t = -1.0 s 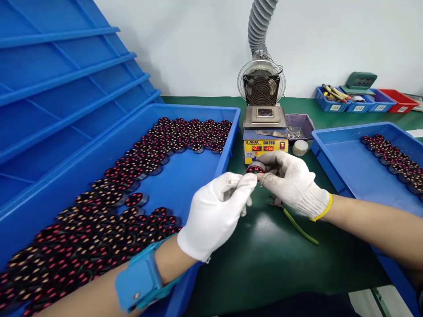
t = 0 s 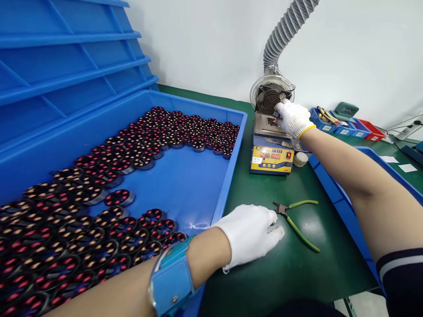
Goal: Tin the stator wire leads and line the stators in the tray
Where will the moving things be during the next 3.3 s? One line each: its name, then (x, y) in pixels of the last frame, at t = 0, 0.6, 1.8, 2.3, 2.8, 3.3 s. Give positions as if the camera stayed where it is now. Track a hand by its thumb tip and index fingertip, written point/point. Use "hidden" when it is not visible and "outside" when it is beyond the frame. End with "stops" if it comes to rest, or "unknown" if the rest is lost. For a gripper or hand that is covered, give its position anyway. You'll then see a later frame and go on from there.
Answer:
round black stator with red and copper coils: (278, 114) (265, 144) hidden (279, 111) (290, 110) (283, 113)
left hand: (283, 231)/(271, 235) (269, 170)/(258, 162) (279, 180)/(267, 169) (281, 183)/(269, 174) (281, 184)/(270, 175) (281, 185)/(271, 179)
right hand: (278, 121)/(277, 111) (264, 144)/(265, 133) unknown

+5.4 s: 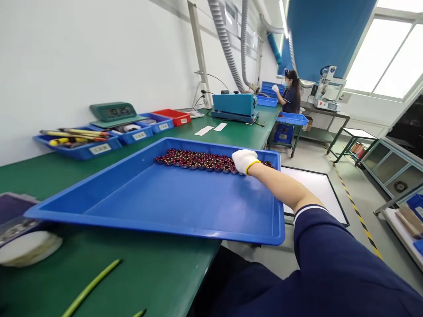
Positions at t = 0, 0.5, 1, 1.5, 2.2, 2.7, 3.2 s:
right hand: (232, 167)/(236, 162) (94, 303)/(119, 312) unknown

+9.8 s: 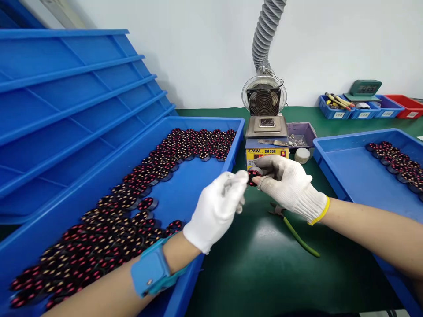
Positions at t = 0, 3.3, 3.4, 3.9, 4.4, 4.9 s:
round black stator with red and copper coils: (254, 175) (281, 126) (282, 108) (271, 103) (267, 109) (269, 100)
right hand: (254, 179)/(253, 165) (276, 129)/(272, 115) (279, 114)/(276, 100) (272, 111)/(268, 103) (269, 116)/(265, 107) (267, 104)/(266, 96)

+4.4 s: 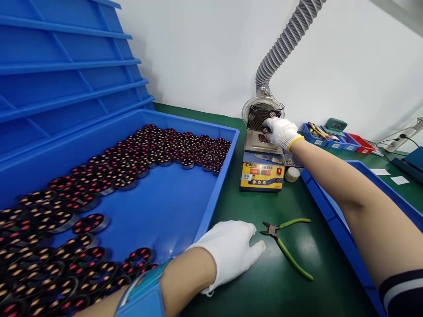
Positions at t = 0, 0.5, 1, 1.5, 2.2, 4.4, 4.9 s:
round black stator with red and copper coils: (267, 129) (272, 122) (265, 128) (266, 136) (269, 151) outside hidden
left hand: (264, 242)/(249, 251) (265, 243)/(249, 252) (266, 246)/(250, 253) (256, 187)/(246, 173) (262, 192)/(255, 184) unknown
right hand: (268, 135)/(265, 127) (271, 125)/(270, 118) (270, 135)/(264, 129) unknown

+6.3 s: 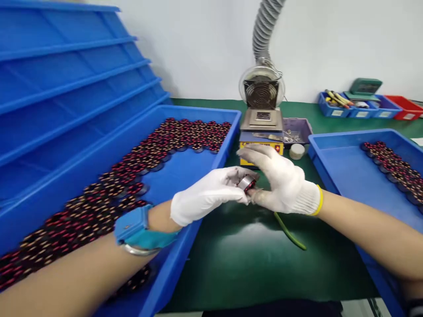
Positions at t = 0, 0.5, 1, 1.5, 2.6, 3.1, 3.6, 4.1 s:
round black stator with red and copper coils: (247, 184) (253, 176) (251, 188) (240, 169) (251, 179) (251, 173) stops
left hand: (248, 197)/(251, 183) (254, 185)/(246, 159) (257, 199)/(255, 169) (246, 172)/(242, 162) (250, 189)/(252, 178) (254, 180)/(246, 188) (253, 180)/(245, 189) (242, 180)/(231, 198)
right hand: (253, 190)/(238, 157) (255, 180)/(251, 173) (245, 186)/(252, 157) (244, 199)/(239, 182) (256, 182)/(250, 174) (252, 173)/(253, 170) stops

